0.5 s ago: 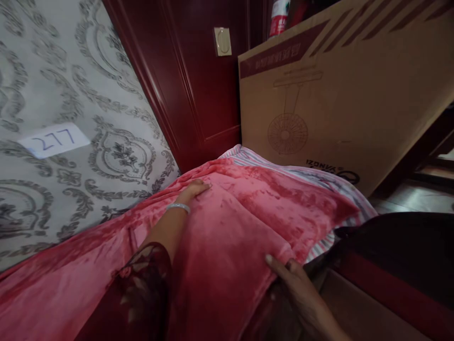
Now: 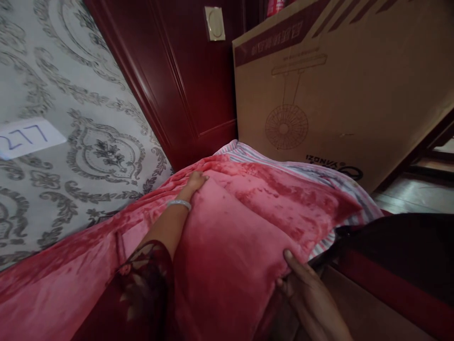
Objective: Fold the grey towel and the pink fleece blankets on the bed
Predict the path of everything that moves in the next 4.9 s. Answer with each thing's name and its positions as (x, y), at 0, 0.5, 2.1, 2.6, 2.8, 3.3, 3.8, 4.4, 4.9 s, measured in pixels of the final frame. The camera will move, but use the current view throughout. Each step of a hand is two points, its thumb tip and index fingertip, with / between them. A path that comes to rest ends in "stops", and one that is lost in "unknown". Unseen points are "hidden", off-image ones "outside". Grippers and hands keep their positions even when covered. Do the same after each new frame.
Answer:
pink fleece blanket: (202, 260) (184, 267) outside hidden hidden hidden hidden hidden hidden
left hand: (209, 177)/(206, 179) (199, 186)/(195, 188) (158, 212)/(156, 214) (155, 234)/(164, 224) (151, 262)/(171, 245) (155, 259)/(169, 250) (147, 266)/(161, 261) (173, 229)/(164, 216) (175, 229)/(166, 217)
right hand: (280, 251)/(279, 255) (274, 260)/(274, 271) outside outside outside outside/(199, 330) outside outside/(156, 300) outside/(159, 300)

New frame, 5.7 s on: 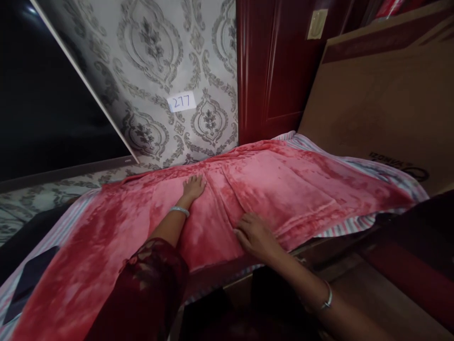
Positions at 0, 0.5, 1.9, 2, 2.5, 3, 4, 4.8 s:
left hand: (204, 182)/(202, 176) (210, 183)/(216, 180) unknown
right hand: (234, 229)/(235, 233) (235, 236)/(234, 238) (239, 242)/(226, 222) (239, 242)/(226, 225) (239, 240)/(230, 225) (239, 238)/(231, 224) (242, 240)/(231, 219) (236, 237)/(232, 219)

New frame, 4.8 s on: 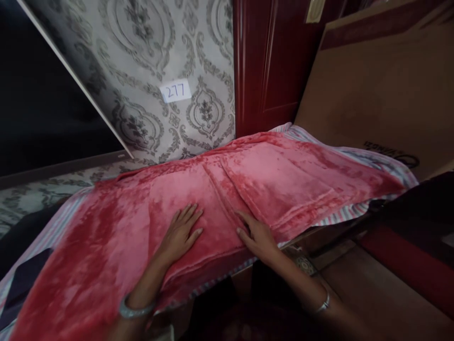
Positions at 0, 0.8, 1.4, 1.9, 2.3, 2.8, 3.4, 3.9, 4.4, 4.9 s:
left hand: (200, 228)/(202, 211) (198, 226)/(200, 212) (219, 240)/(218, 227) (227, 230)/(228, 233) (225, 221)/(225, 226) (178, 253)/(179, 251) (168, 262)/(172, 260) (219, 227)/(221, 226) (210, 219)/(212, 218) (219, 217)/(221, 215)
right hand: (238, 229)/(233, 211) (238, 230)/(226, 215) (241, 228)/(229, 212) (241, 227)/(232, 214) (238, 226)/(228, 209) (236, 217)/(226, 215) (241, 223)/(229, 223) (240, 219)/(229, 217) (249, 242)/(237, 236) (245, 233)/(237, 232)

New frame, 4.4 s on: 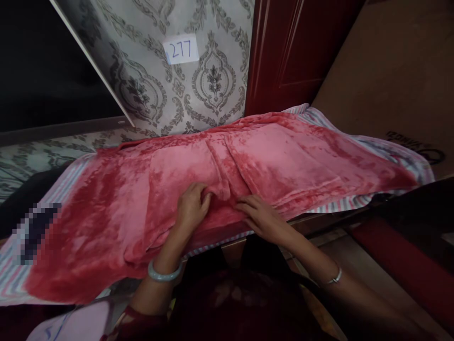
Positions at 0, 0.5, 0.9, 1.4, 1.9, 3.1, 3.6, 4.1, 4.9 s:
pink fleece blanket: (230, 175) (229, 174) (230, 174) (229, 172) (229, 174) (225, 178) (222, 178) stops
left hand: (207, 193)/(209, 192) (216, 192)/(219, 191) (209, 180)/(210, 179) (217, 189)/(220, 186) (227, 199)/(231, 198) (184, 221)/(184, 217) (181, 224)/(180, 217) (170, 223)/(176, 216) (159, 234)/(164, 233)
right hand: (243, 218)/(232, 211) (240, 209)/(233, 208) (236, 197)/(230, 195) (232, 190)/(228, 188) (238, 200)/(228, 185) (235, 202)/(228, 197) (235, 191)/(227, 189) (229, 186)/(222, 182) (236, 194)/(225, 192)

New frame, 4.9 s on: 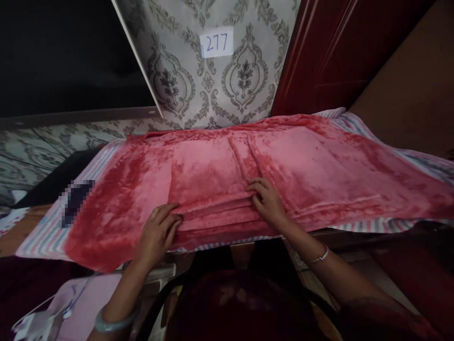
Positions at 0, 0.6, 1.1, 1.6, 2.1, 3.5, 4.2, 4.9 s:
left hand: (177, 221)/(181, 221) (186, 217)/(188, 209) (184, 220)/(185, 215) (179, 218)/(190, 208) (189, 224)/(192, 215) (226, 139)/(226, 141) (229, 138)/(229, 142) (240, 152)/(238, 144)
right hand: (255, 195)/(245, 191) (255, 199)/(241, 192) (263, 202)/(249, 193) (263, 204)/(250, 194) (260, 211)/(246, 203) (260, 213)/(248, 204) stops

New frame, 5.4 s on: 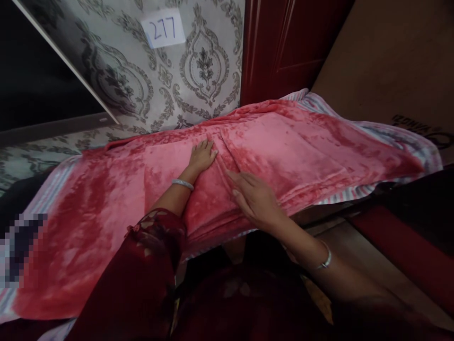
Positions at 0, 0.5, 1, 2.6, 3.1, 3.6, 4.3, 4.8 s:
right hand: (231, 192)/(222, 171) (214, 204)/(215, 184) (212, 205)/(213, 184) (211, 202)/(211, 183) (211, 202)/(211, 182) (239, 194)/(227, 190) (323, 165)/(326, 159) (327, 154)/(320, 157)

